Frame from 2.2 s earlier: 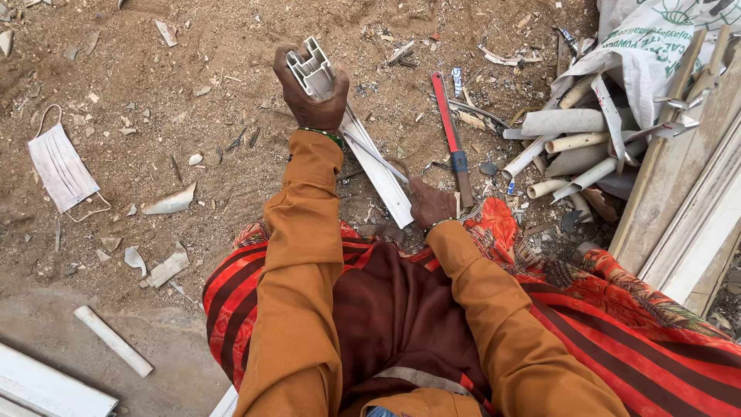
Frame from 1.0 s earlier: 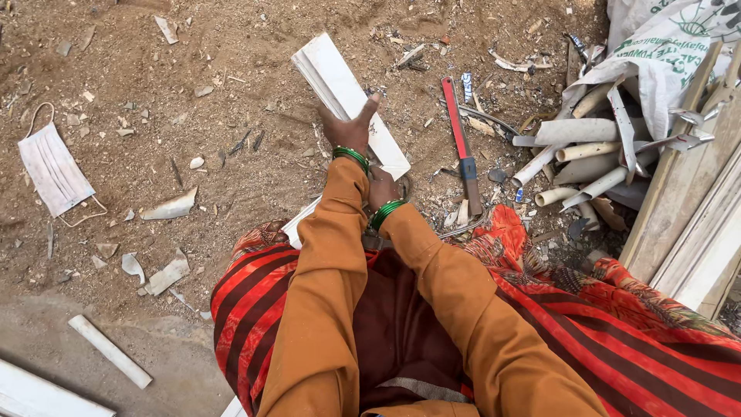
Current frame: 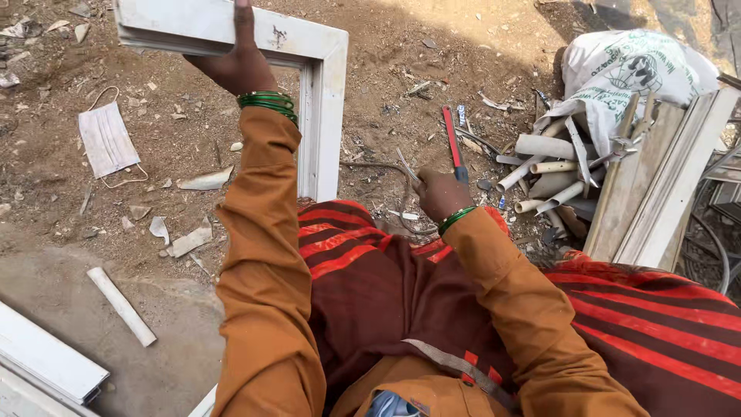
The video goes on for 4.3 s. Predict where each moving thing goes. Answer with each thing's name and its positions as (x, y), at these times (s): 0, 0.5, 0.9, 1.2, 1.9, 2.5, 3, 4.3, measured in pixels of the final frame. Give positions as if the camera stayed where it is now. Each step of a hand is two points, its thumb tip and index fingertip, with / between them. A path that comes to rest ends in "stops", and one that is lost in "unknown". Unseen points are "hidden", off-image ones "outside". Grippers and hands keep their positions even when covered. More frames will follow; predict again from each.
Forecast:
white L-shaped PVC window frame corner: (295, 46) (378, 129) (443, 193) (501, 212) (533, 206) (468, 161) (459, 151) (482, 194)
grey rubber gasket strip: (410, 171) (661, 153) outside outside hidden hidden hidden hidden
left hand: (241, 13)/(187, 23) (331, 87)/(312, 55) (437, 144)/(436, 107) (518, 167)/(539, 150) (570, 179)/(539, 149) (396, 91)/(404, 79) (355, 113)/(375, 109) (450, 142)/(430, 122)
right hand: (416, 182)/(421, 181) (651, 144)/(649, 140) outside (635, 220)/(637, 180) (563, 171)/(556, 141) (538, 226)/(522, 200) (514, 194)/(496, 170) (484, 160)/(474, 151)

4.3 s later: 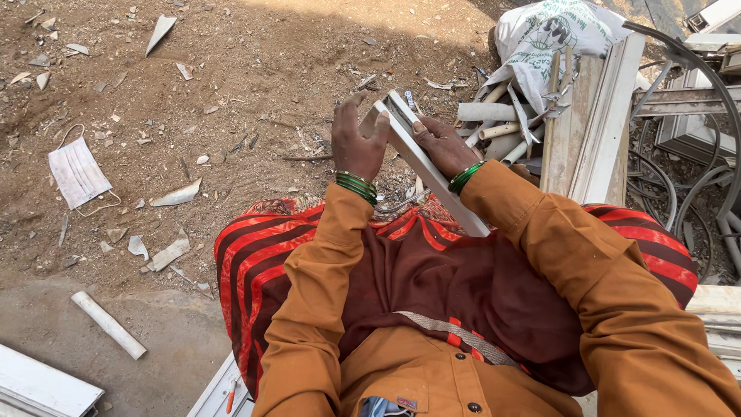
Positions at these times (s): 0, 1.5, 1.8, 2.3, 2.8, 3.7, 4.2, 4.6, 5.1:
white L-shaped PVC window frame corner: (423, 156) (420, 164) (379, 157) (356, 146) (351, 132) (354, 154) (361, 144) (355, 145) (356, 149)
red blade tool with blue-taped brown handle: (404, 122) (404, 122) (404, 122) (404, 122) (404, 122) (391, 113) (334, 173) (325, 169) (299, 147)
left hand: (381, 112)/(361, 99) (392, 127)/(376, 116) (323, 128)/(313, 127) (304, 131)/(286, 123) (370, 132)/(338, 123) (318, 150)/(311, 145) (336, 145)/(324, 133) (295, 133)/(328, 130) (315, 130)/(326, 143)
right hand: (414, 123)/(411, 121) (427, 148)/(425, 146) (440, 158)/(427, 169) (428, 127)/(408, 140) (438, 138)/(437, 140) (410, 139)/(410, 140) (393, 202)/(391, 189) (387, 204)/(377, 174) (389, 178)/(365, 158)

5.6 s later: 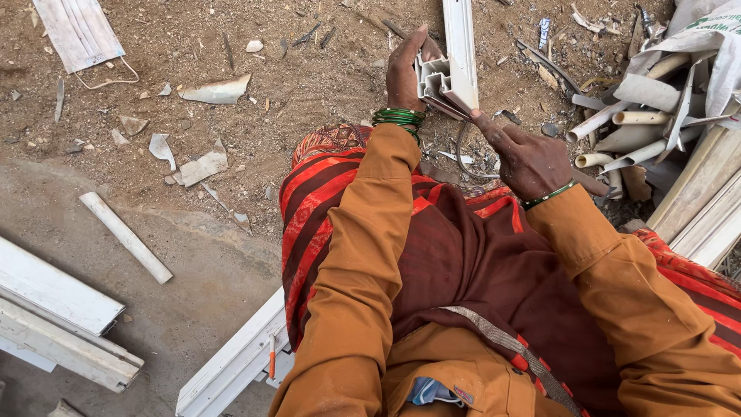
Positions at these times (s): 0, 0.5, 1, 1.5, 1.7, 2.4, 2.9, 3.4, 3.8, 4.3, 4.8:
white L-shaped PVC window frame corner: (456, 79) (455, 79) (452, 76) (457, 70) (462, 75) (471, 72) (463, 57) (471, 58) (474, 58) (482, 59) (484, 49)
red blade tool with blue-taped brown handle: (504, 137) (506, 140) (516, 136) (480, 150) (493, 160) (553, 171) (450, 125) (462, 122) (457, 118) (463, 112) (484, 100)
left hand: (420, 30)/(421, 59) (421, 33)/(422, 58) (422, 34)/(428, 59) (445, 45)/(445, 74) (466, 47)/(461, 77) (489, 41)/(496, 58) (431, 27)/(465, 66) (430, 31)/(467, 71) (431, 29)/(469, 67) (432, 26)/(471, 65) (443, 21)/(482, 62)
right hand: (508, 148)/(474, 111) (512, 145)/(478, 112) (516, 149)/(476, 109) (504, 181)/(499, 132) (520, 170)/(515, 138) (580, 160)/(526, 109) (504, 134)/(497, 96) (498, 128)/(502, 100) (502, 124)/(495, 99) (499, 122)/(498, 100) (506, 126)/(518, 95)

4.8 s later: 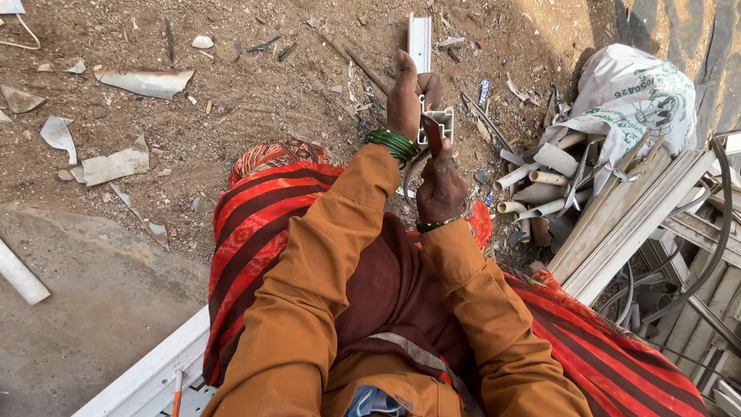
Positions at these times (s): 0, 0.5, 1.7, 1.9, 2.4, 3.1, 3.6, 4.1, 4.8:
white L-shaped PVC window frame corner: (426, 98) (428, 107) (431, 87) (434, 83) (432, 86) (429, 84) (409, 130) (385, 180) (381, 198)
red blade tool with blue-taped brown handle: (437, 148) (442, 167) (440, 126) (433, 149) (442, 150) (443, 146) (525, 178) (565, 305) (601, 315)
left hand: (395, 66)/(422, 110) (406, 64)/(428, 109) (439, 42)/(429, 84) (438, 36)/(429, 79) (441, 39)/(433, 75) (433, 35)/(427, 77) (402, 78)/(406, 122) (437, 144)/(420, 178) (461, 160)/(448, 189)
right hand: (436, 169)/(451, 145) (438, 179)/(456, 162) (433, 160)/(457, 128) (429, 169)/(448, 143) (443, 174)/(457, 145) (444, 170)/(461, 136) (516, 191)/(533, 158) (520, 270)/(509, 233) (513, 279)/(506, 239)

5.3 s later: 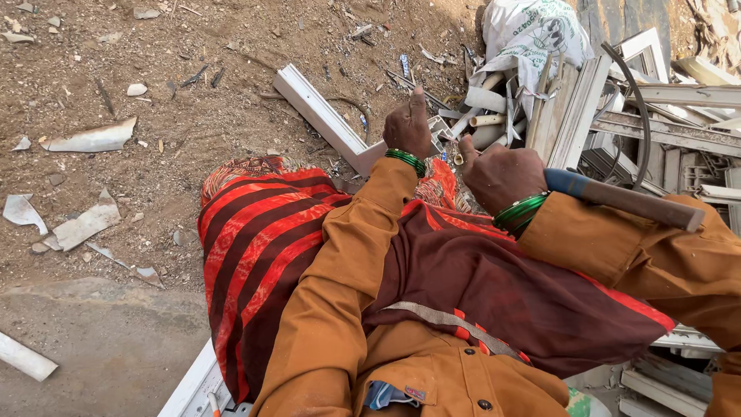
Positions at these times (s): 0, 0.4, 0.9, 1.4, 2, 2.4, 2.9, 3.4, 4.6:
white L-shaped PVC window frame corner: (359, 151) (358, 142) (382, 123) (385, 116) (385, 111) (391, 121) (365, 128) (366, 125) (363, 115)
red blade tool with blue-taped brown handle: (550, 180) (524, 157) (506, 156) (418, 190) (419, 185) (425, 188) (494, 134) (468, 150) (449, 135)
left hand: (417, 89)/(419, 127) (405, 92)/(402, 131) (420, 112)/(410, 139) (420, 114)/(407, 138) (427, 116)/(407, 138) (453, 147)/(450, 126) (429, 105)/(415, 117) (421, 75)/(411, 95) (419, 69)/(410, 86)
right hand: (478, 166)/(468, 138) (492, 162)/(485, 151) (511, 158)/(511, 149) (444, 184)/(453, 184) (413, 193)/(426, 189) (415, 209)/(428, 191) (478, 160)/(491, 133) (459, 167)/(462, 139) (441, 162)/(446, 127)

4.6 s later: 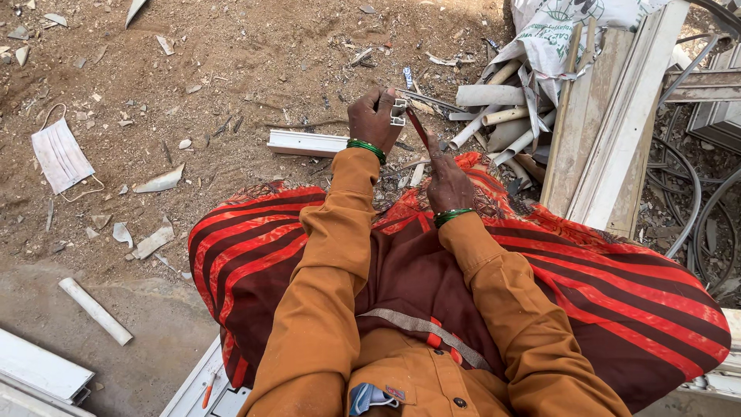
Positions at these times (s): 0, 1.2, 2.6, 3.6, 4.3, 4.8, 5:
white L-shaped PVC window frame corner: (347, 141) (350, 139) (378, 180) (353, 190) (354, 203) (391, 206) (407, 196)
red blade tool with blue-taped brown handle: (428, 145) (433, 182) (427, 214) (377, 203) (408, 182) (455, 176) (516, 187)
left hand: (390, 87)/(389, 104) (396, 95)/(396, 109) (330, 110)/(349, 126) (282, 133)/(334, 140) (252, 142)/(321, 155) (267, 138)/(331, 154) (245, 135)/(312, 148)
right hand: (439, 169)/(431, 135) (430, 181)/(417, 144) (420, 199)/(409, 171) (388, 191)/(354, 162) (404, 185)/(410, 171) (449, 178)/(449, 172) (492, 176)/(503, 167)

